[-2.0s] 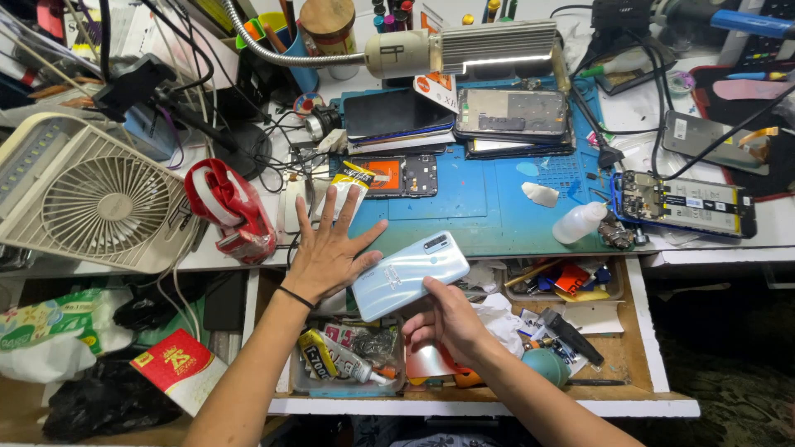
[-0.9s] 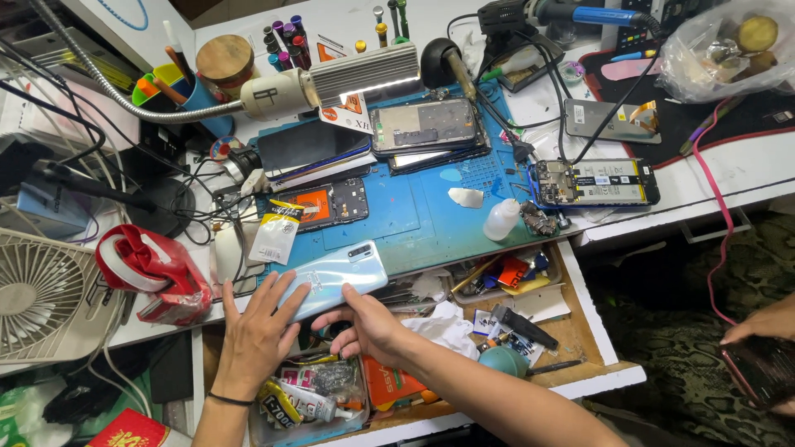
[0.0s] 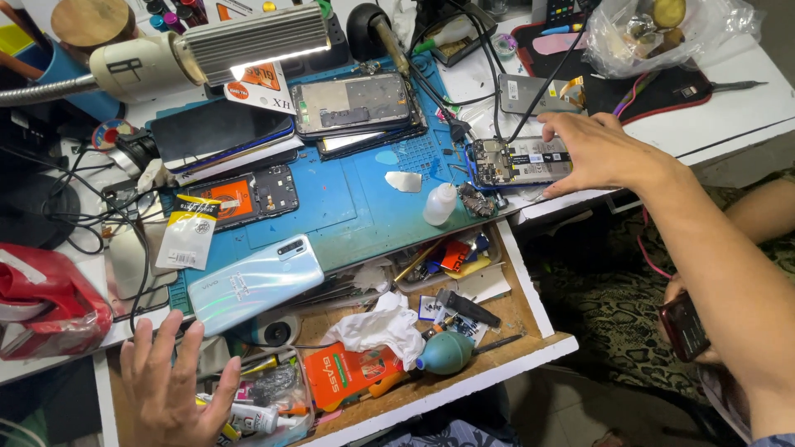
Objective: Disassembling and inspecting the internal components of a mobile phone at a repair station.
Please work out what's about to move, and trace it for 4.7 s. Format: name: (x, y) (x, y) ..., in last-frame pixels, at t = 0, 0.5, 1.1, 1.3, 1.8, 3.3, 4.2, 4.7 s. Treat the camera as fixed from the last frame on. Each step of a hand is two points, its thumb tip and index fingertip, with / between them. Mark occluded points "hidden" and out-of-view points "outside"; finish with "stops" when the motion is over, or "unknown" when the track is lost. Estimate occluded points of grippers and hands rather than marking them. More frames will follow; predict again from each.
opened phone with exposed battery: (528, 161) (525, 160) (528, 160) (529, 159) (530, 158) (628, 197) (425, 349) (498, 350)
left hand: (234, 367)/(196, 330) (223, 381)/(182, 347) (227, 381)/(184, 347) (230, 380)/(186, 348) (230, 384)/(188, 351) (299, 386)/(275, 336) (397, 365)/(409, 327) (460, 219)/(440, 164)
right hand: (547, 200)/(539, 120) (542, 191)/(532, 140) (553, 188)/(539, 145) (553, 185)/(536, 146) (552, 187)/(534, 135) (656, 254)/(657, 181) (422, 339)/(395, 309) (503, 338)/(473, 302)

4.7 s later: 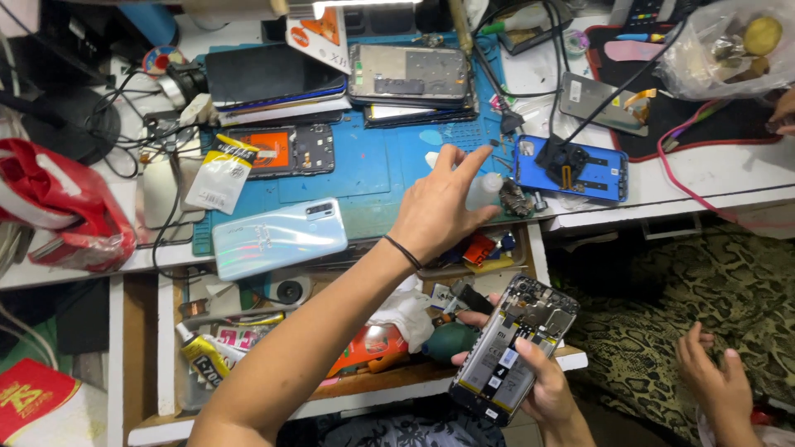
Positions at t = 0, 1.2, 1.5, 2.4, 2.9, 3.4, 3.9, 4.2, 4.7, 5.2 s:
opened phone with exposed battery: (513, 350) (518, 341) (441, 307) (395, 299) (395, 298) (400, 300) (390, 292) (386, 308) (397, 333) (415, 338)
small translucent plastic bottle: (484, 192) (531, 65) stops
left hand: (497, 213)/(488, 152) (540, 150)/(523, 125) (407, 349)/(412, 317) (366, 344)/(379, 320) (366, 346)/(378, 320) (369, 349)/(380, 322) (363, 333)/(341, 291) (369, 309)/(365, 287) (331, 295)/(320, 262) (339, 303)/(342, 271)
right hand: (520, 340)/(493, 299) (527, 329)/(493, 292) (441, 297)/(406, 265) (446, 251)/(361, 259) (444, 252)/(359, 260) (441, 262)/(367, 263) (375, 291)/(343, 283) (389, 307)/(385, 312) (395, 331)/(359, 325) (416, 330)/(370, 310)

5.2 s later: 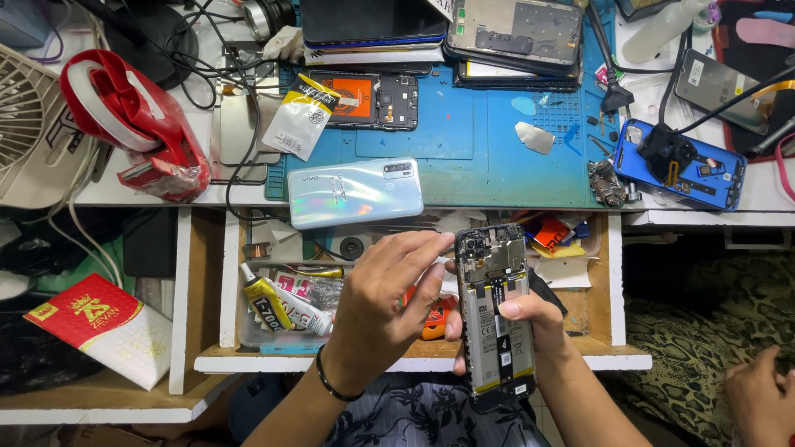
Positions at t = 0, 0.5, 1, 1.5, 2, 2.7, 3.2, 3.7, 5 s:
opened phone with exposed battery: (497, 315) (486, 312) (627, 253) (693, 282) (714, 370) (670, 297) (608, 302) (636, 311) (642, 318)
crumpled white tissue: (430, 271) (430, 271) (430, 271) (477, 278) (587, 319) (564, 320) stops
left hand: (440, 269)/(449, 236) (439, 267)/(445, 231) (405, 287)/(367, 238) (461, 279)/(456, 274) (539, 327)/(570, 299) (428, 259)/(428, 238) (469, 288)/(488, 284) (477, 302)/(489, 303) (653, 203)/(639, 206)
right hand: (503, 308)/(447, 279) (492, 306)/(438, 300) (685, 235)/(618, 192) (764, 272)/(702, 218) (765, 356)/(765, 349) (742, 281)/(683, 226) (666, 279)/(594, 244) (682, 292)/(635, 250) (696, 305)/(661, 270)

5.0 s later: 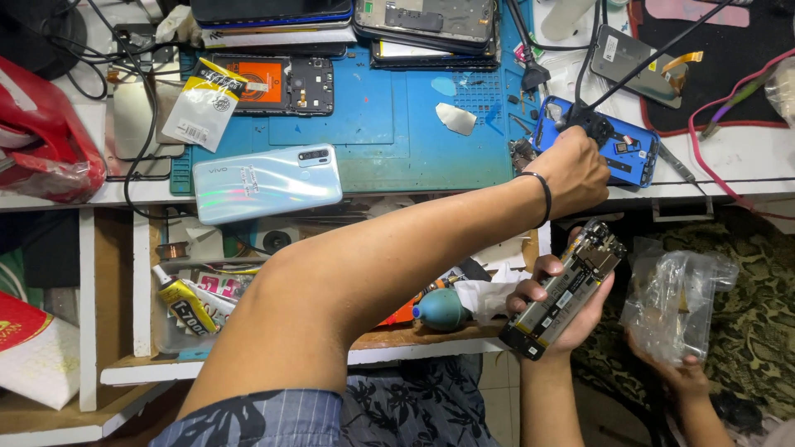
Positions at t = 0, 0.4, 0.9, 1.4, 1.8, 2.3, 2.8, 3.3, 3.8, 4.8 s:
opened phone with exposed battery: (564, 289) (561, 290) (557, 294) (556, 293) (557, 295) (558, 304) (560, 291) stops
blue phone back cover with loose parts: (596, 140) (609, 150) (602, 150) (631, 152) (633, 158) (664, 180) (473, 140) (433, 104) (438, 106) (432, 97)
left hand: (579, 177)/(568, 181) (580, 176)/(573, 181) (616, 171)/(683, 135) (649, 146)/(732, 106) (649, 162)/(738, 119) (715, 176)/outside (480, 147)/(582, 79) (425, 144)/(488, 50) (435, 144)/(488, 57) (610, 144)/(609, 167)
right hand: (613, 273)/(577, 241) (610, 273)/(576, 233) (607, 275)/(570, 238) (605, 273)/(568, 236) (608, 276)/(555, 249) (613, 278)/(560, 272) (610, 274)/(566, 236) (609, 273)/(562, 235) (607, 270)/(561, 235) (608, 277)/(560, 248)

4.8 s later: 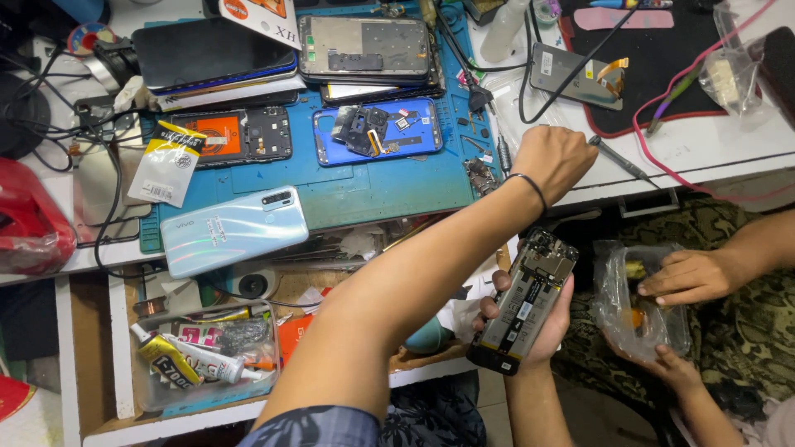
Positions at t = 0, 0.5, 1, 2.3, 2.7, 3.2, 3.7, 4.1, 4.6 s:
opened phone with exposed battery: (523, 302) (525, 302) (525, 300) (524, 302) (523, 304) (524, 301) (531, 299) (525, 295) (546, 287)
left hand: (561, 151)/(563, 173) (560, 141)/(574, 154) (553, 142)/(572, 142) (493, 140)/(491, 139) (530, 153)/(535, 158) (492, 138)/(497, 136) (378, 285)/(382, 244) (270, 301)/(252, 248) (436, 341)/(421, 320)
right hand: (571, 280)/(521, 257) (570, 278)/(522, 266) (570, 277)/(520, 268) (569, 278)/(521, 247) (570, 279)/(521, 250) (570, 277)/(512, 252) (580, 277)/(514, 262) (570, 278)/(523, 244) (586, 283)/(561, 241)

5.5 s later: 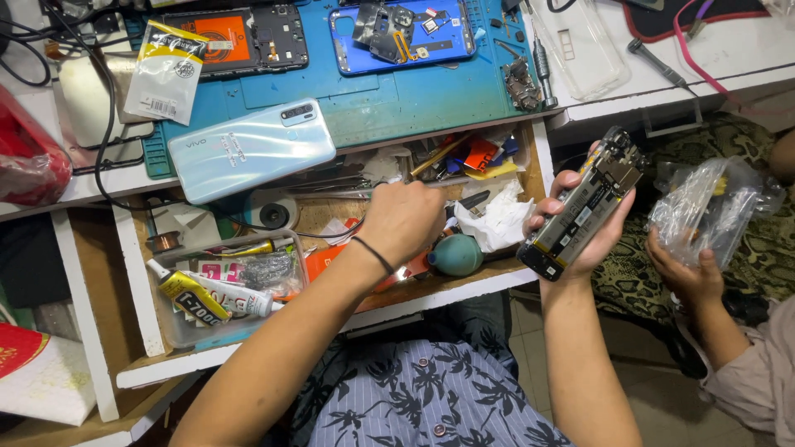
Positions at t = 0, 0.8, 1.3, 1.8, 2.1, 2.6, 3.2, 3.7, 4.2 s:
opened phone with exposed battery: (581, 205) (577, 202) (576, 205) (553, 205) (543, 200) (509, 199) (449, 215) (451, 224) (446, 226)
flat black brush tool: (467, 202) (451, 183) (451, 183) (451, 183) (447, 191) (439, 204) (406, 173) (365, 135) (316, 246)
left hand: (432, 211)/(429, 218) (401, 206)/(402, 190) (416, 206)/(427, 171) (425, 212)/(430, 200) (425, 217)/(427, 210) (424, 244)/(418, 222) (414, 249)/(414, 231) (378, 176)/(400, 171) (379, 263)/(371, 282)
right hand: (630, 194)/(599, 148) (617, 185)/(588, 150) (616, 186)/(583, 151) (598, 182)/(544, 157) (595, 181)/(537, 160) (580, 179)/(495, 148) (543, 190)/(418, 181) (523, 174)/(399, 174) (490, 174)/(393, 200)

